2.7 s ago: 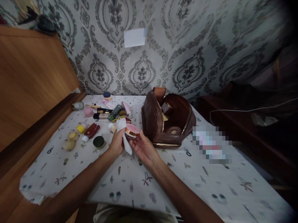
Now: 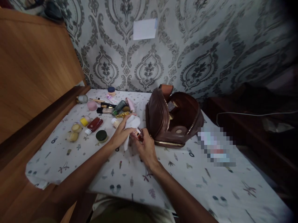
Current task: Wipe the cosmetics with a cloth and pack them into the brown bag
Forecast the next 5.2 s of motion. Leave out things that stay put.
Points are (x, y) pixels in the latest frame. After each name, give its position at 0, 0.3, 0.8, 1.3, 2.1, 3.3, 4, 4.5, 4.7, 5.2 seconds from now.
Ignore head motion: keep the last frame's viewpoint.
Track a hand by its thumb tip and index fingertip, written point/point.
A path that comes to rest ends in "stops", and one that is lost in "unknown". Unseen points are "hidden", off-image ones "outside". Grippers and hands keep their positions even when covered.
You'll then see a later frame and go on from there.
white cloth: hidden (137, 135) (127, 127) (125, 129) (133, 131) (138, 126) (124, 130) (127, 131) (130, 135) (122, 132)
round pink-lidded powder jar: (136, 133) (135, 133) (132, 132) (137, 127) (138, 129) (138, 130) (139, 128) (141, 126) (142, 127) (131, 136)
right hand: (133, 136)/(134, 132) (133, 139)/(133, 133) (135, 130)/(133, 126) (142, 124)/(136, 126) (142, 127)/(139, 125) (142, 124)/(136, 132) (146, 125)/(134, 126) (148, 124)/(138, 127) (144, 126)/(141, 126) (130, 139)/(128, 129)

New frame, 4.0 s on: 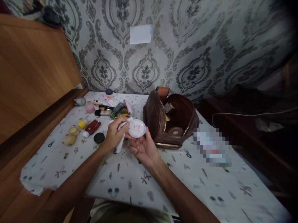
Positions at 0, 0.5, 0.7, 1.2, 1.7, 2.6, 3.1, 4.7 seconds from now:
white cloth: (122, 133) (125, 133) (128, 137) (120, 134) (119, 138) (127, 140) (130, 140) (133, 149)
round pink-lidded powder jar: (136, 129) (139, 128) (139, 129) (128, 138) (137, 131) (174, 104) (171, 107) hidden
left hand: (128, 123)/(129, 124) (131, 125)/(128, 134) (135, 131)/(128, 142) (125, 118)/(121, 129) (128, 120)/(125, 128) (134, 127)/(129, 137) (136, 128)/(131, 138) (142, 142)/(133, 148)
right hand: (144, 126)/(132, 128) (145, 126)/(135, 129) (141, 128)/(139, 128) (127, 141)/(125, 131) (134, 142)/(135, 121) (174, 114)/(169, 100) (181, 114)/(171, 110) (176, 116)/(169, 113)

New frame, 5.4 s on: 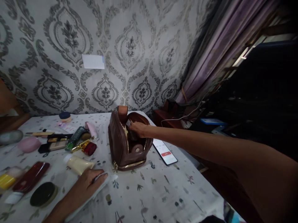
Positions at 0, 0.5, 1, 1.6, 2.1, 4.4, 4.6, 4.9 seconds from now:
white cloth: (97, 188) (101, 184) (101, 184) (103, 184) (101, 184) hidden hidden (101, 180)
left hand: (107, 173)/(98, 186) (107, 174)/(102, 184) (106, 175)/(103, 181) (109, 176)/(102, 187) (108, 174)/(101, 185) unknown
right hand: (137, 132)/(132, 131) (125, 141)/(123, 142) (126, 142)/(125, 144) (137, 131)/(133, 130) (137, 129)/(134, 129) (91, 188)/(94, 190) (95, 171)/(89, 171) (105, 155)/(99, 166)

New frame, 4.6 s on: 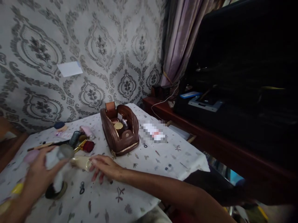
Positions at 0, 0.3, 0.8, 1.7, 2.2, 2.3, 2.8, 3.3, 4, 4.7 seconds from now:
white cloth: hidden (98, 166) (90, 170) (92, 182) (95, 173) (94, 173) (91, 169) (85, 162) (88, 169) (91, 176)
frosted jar with gold lid: hidden hidden (97, 166) (96, 161) (91, 163) (89, 163) (92, 169) (85, 176) (87, 164) (92, 168)
right hand: (90, 160)/(88, 163) (98, 147)/(96, 157) (94, 160)/(95, 159) (97, 161)/(96, 155) (96, 157)/(93, 162) (95, 159)/(92, 164) (93, 176)/(92, 159) (89, 186)/(89, 165) (92, 169)/(92, 157) (96, 155)/(94, 172)

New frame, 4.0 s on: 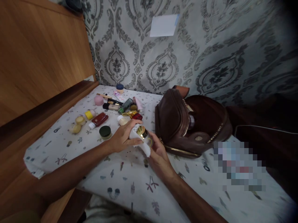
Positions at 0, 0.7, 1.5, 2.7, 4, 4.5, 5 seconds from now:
white cloth: (140, 140) (142, 149) (134, 131) (136, 131) (139, 145) (131, 129) (139, 140)
frosted jar with gold lid: (144, 135) (146, 143) (142, 142) (144, 142) (145, 141) (139, 147) (145, 138)
left hand: (145, 140)/(143, 124) (145, 151)/(147, 133) (136, 121)/(141, 128) (142, 130)/(145, 129) (147, 141)/(146, 130) (141, 125)/(142, 129) (148, 145)/(147, 128)
right hand: (144, 143)/(144, 131) (151, 132)/(140, 145) (152, 134)/(138, 137) (149, 138)/(144, 134) (149, 137)/(142, 135) (146, 139)/(139, 140) (151, 136)/(142, 136)

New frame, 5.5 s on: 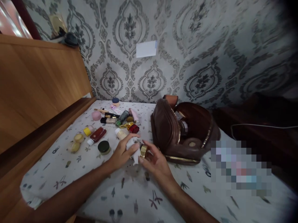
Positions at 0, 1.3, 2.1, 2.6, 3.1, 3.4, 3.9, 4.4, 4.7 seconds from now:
white cloth: (134, 149) (133, 147) (125, 138) (130, 142) (127, 138) (127, 144) (136, 152) (137, 153) (136, 149)
frosted jar with gold lid: (141, 151) (139, 149) (134, 150) (131, 156) (136, 147) (140, 146) (141, 150) (142, 149) (144, 144)
left hand: (139, 143)/(140, 139) (138, 142)/(136, 137) (132, 136)/(131, 138) (137, 138)/(135, 140) (136, 140)/(135, 143) (135, 138)/(139, 139) (143, 163)/(139, 135) (144, 160)/(139, 138) (142, 153)/(136, 135)
right hand: (138, 158)/(142, 142) (142, 159)/(140, 143) (136, 159)/(139, 145) (139, 162)/(133, 150) (138, 158)/(144, 143) (142, 154)/(145, 142) (147, 148)/(142, 155) (147, 143)/(143, 156) (152, 144)/(146, 148)

